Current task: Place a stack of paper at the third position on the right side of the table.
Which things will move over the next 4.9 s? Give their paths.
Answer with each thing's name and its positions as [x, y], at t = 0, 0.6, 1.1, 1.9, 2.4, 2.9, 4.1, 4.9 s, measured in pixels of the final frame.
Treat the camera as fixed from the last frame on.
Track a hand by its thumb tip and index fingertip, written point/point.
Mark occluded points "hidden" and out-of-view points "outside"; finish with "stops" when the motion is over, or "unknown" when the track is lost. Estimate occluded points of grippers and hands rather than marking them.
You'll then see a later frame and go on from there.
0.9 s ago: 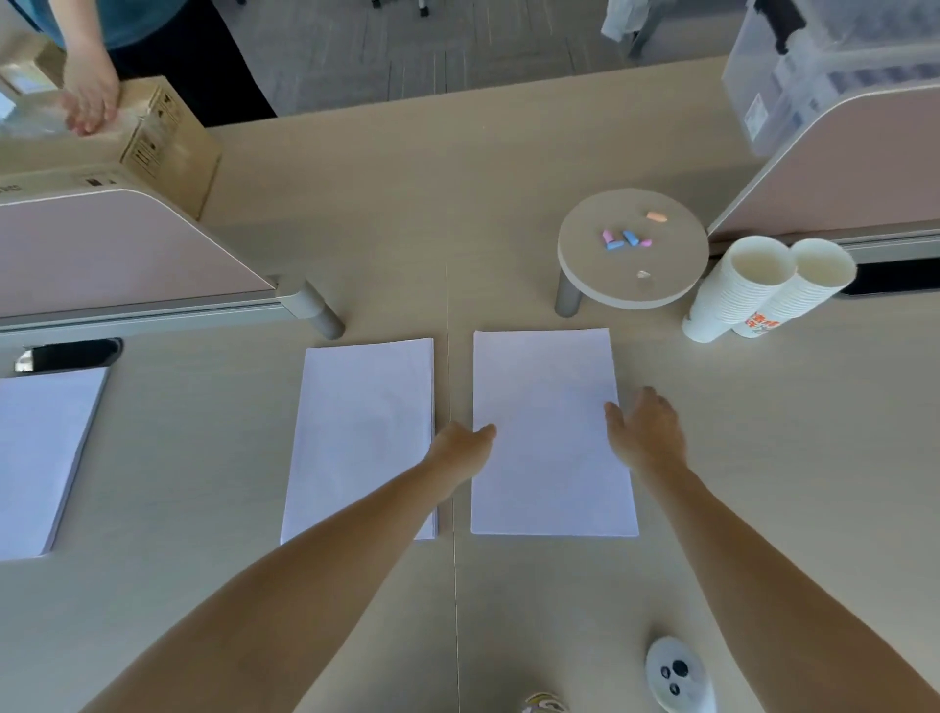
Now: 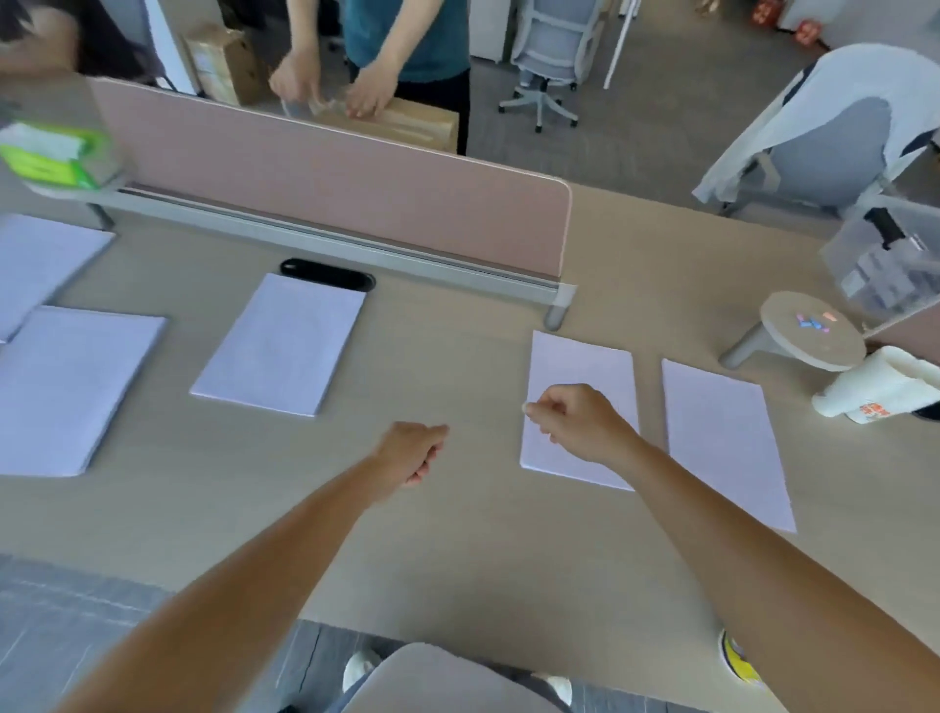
stack of white paper: [62, 391] [62, 391] [62, 391] [48, 404] [184, 316] [441, 372] [482, 418] [491, 421]
left hand: [445, 436]/[437, 449] outside outside outside [128, 272]/[134, 289] [398, 356]/[396, 329] [453, 391]/[455, 369] [470, 332]/[435, 358]
right hand: [525, 406]/[543, 428] [132, 376]/[147, 386] [75, 366]/[111, 384] [82, 375]/[76, 379] [214, 288]/[213, 292] [469, 387]/[460, 381] [511, 412]/[524, 408] [552, 404]/[552, 400]

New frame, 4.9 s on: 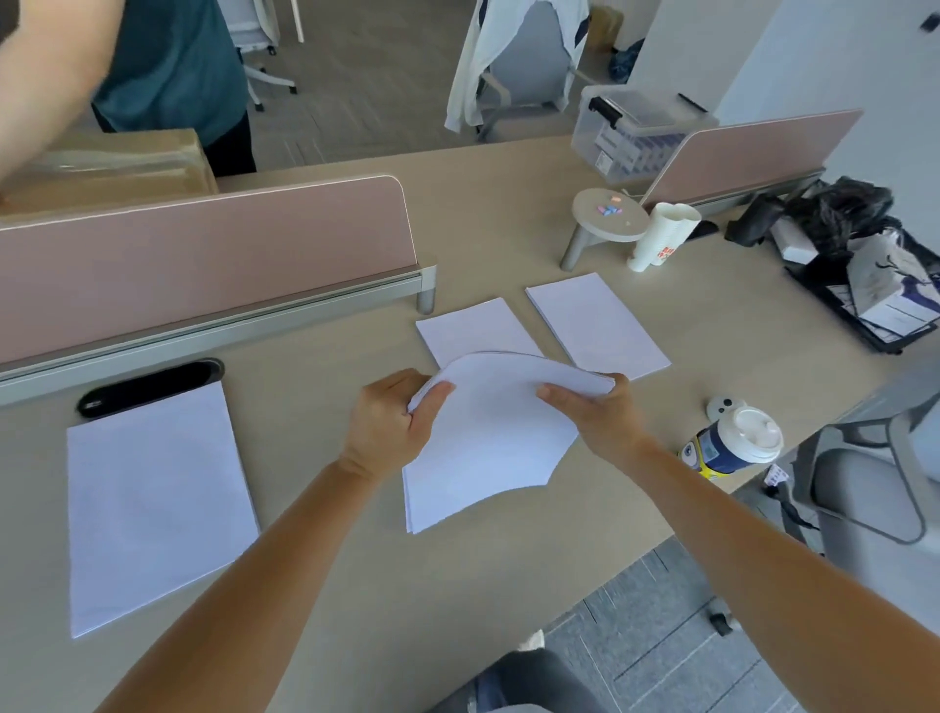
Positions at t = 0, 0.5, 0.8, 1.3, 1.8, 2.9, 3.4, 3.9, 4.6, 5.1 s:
stack of white paper: [491, 434] [748, 371] outside outside [881, 260] [857, 267] [857, 266] [845, 273] [811, 262] [772, 270]
left hand: [438, 371]/[415, 413] [705, 274]/[665, 303] outside outside [833, 279]/[853, 257] [812, 281]/[819, 267] [843, 263]/[815, 263] [833, 280]/[810, 277] [775, 268]/[775, 281] [738, 265]/[737, 268]
right hand: [536, 389]/[541, 388] [821, 308]/[803, 339] outside outside [915, 264]/[917, 280] [879, 256]/[875, 251] [864, 269]/[861, 262] [861, 269]/[848, 271] [827, 253]/[834, 258] [775, 250]/[786, 256]

